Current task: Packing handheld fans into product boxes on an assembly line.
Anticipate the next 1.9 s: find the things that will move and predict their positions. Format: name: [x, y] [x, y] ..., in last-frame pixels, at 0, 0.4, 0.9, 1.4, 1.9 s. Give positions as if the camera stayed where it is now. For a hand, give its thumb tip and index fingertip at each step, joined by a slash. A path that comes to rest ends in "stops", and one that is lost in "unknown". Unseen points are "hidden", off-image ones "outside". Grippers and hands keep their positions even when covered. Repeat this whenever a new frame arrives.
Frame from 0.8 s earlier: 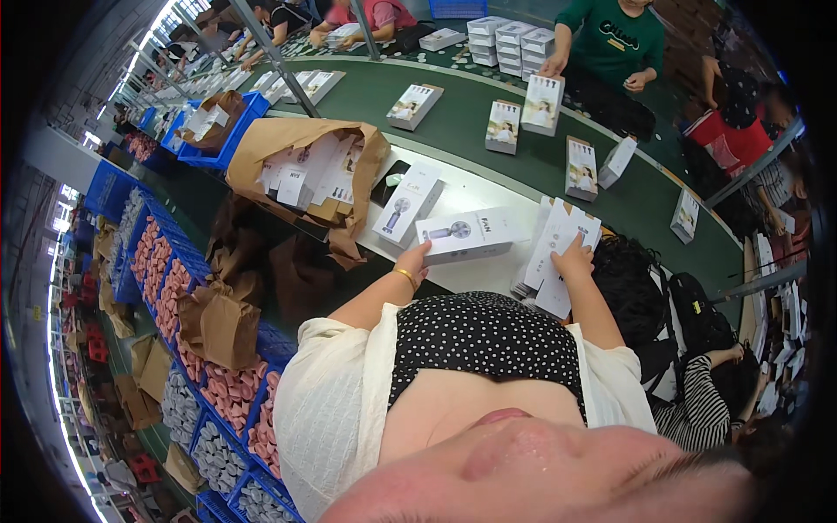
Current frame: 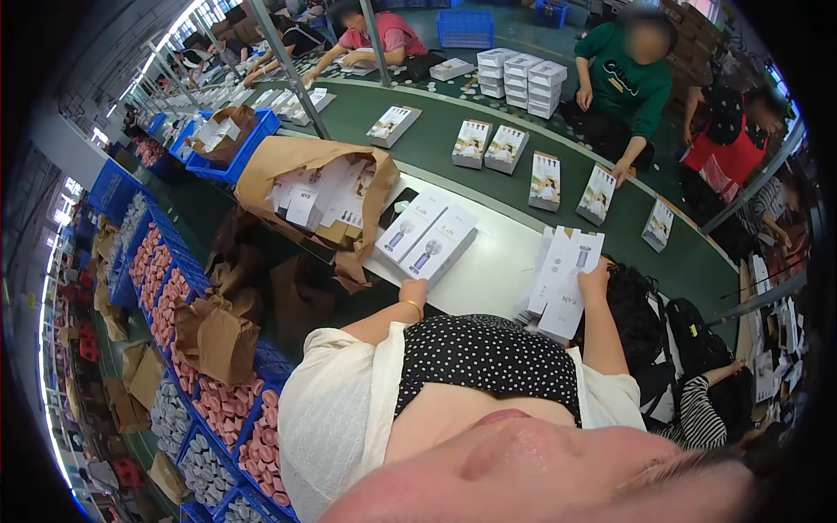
white folding fan carton: [572, 281] [501, 260] [510, 261] [539, 267] [558, 296]
left hand: [422, 278]/[420, 281] [473, 223]/[470, 227] [497, 224]/[497, 225] [518, 233]/[523, 219] [545, 296]/[551, 273]
right hand: [576, 272]/[595, 256] [517, 264]/[519, 240] [522, 259]/[529, 239] [564, 250]/[567, 232] [581, 274]/[571, 258]

